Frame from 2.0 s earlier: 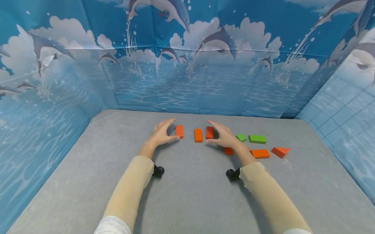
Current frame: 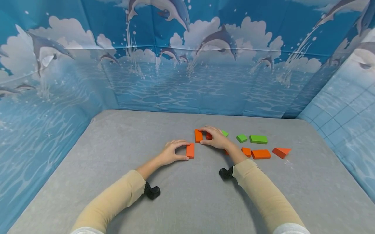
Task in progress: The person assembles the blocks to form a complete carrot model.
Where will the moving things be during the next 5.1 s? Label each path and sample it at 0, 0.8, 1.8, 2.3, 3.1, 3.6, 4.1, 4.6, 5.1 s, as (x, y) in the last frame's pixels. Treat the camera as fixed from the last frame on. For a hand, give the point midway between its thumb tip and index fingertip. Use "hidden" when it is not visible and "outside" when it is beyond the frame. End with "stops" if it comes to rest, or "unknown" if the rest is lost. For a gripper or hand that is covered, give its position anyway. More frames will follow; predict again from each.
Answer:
orange rectangular block: (199, 136) (199, 147) (198, 150) stops
orange rectangular block: (209, 136) (209, 136) (209, 136) (210, 133) (209, 135) (206, 148) stops
right hand: (205, 136) (206, 147) (205, 148) (216, 132) (215, 135) (213, 148) (213, 151) (213, 152) (225, 145)

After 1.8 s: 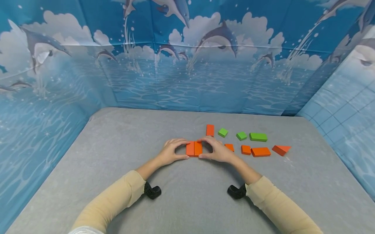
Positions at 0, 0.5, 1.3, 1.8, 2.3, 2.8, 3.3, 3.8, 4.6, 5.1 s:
orange rectangular block: (210, 131) (210, 131) (209, 133) (206, 147) stops
orange square block: (230, 148) (230, 148) (230, 148) (230, 148) (230, 148) (230, 148) (230, 148) (229, 148) (208, 151) (195, 159)
right hand: (205, 146) (216, 130) (215, 133) (213, 147) (213, 149) (213, 150) (225, 143) (235, 148) (215, 151) (201, 159)

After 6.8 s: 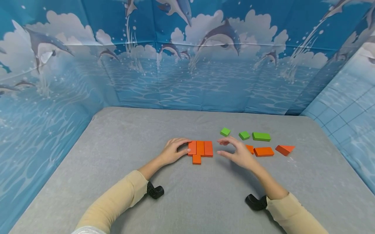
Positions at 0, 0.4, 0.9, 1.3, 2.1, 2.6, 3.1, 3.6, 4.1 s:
orange square block: (250, 149) (250, 149) (249, 150) (248, 149) (210, 158) (206, 159) stops
right hand: (224, 148) (249, 145) (254, 149) (253, 149) (215, 158) (211, 161) (211, 161) (211, 160) (241, 146)

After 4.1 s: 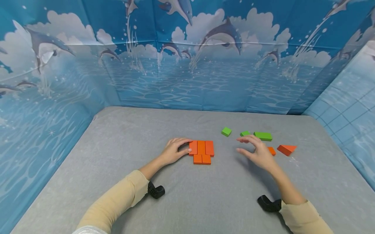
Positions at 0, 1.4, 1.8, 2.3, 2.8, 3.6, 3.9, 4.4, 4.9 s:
orange rectangular block: (271, 151) (265, 152) (263, 149) (229, 153) (206, 166) (203, 167) stops
right hand: (243, 146) (274, 152) (271, 150) (237, 156) (214, 167) (211, 169) (211, 169) (225, 153) (276, 140)

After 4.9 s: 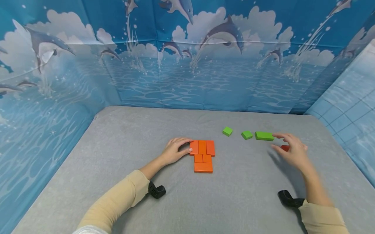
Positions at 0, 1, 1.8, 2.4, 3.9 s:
orange triangular block: (286, 148) (287, 148) (225, 157) (204, 171) (203, 173)
right hand: (278, 141) (292, 147) (230, 160) (209, 174) (208, 176)

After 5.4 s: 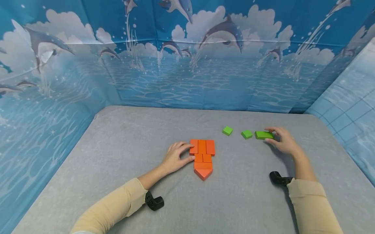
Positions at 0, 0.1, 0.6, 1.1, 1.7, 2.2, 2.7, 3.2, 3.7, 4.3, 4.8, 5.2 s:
green rectangular block: (264, 135) (264, 135) (264, 135) (253, 125) (210, 131) (203, 134) (201, 135) stops
right hand: (271, 133) (272, 134) (274, 135) (262, 126) (219, 130) (211, 132) (211, 132) (211, 134) (211, 135) (221, 125) (235, 129) (234, 131)

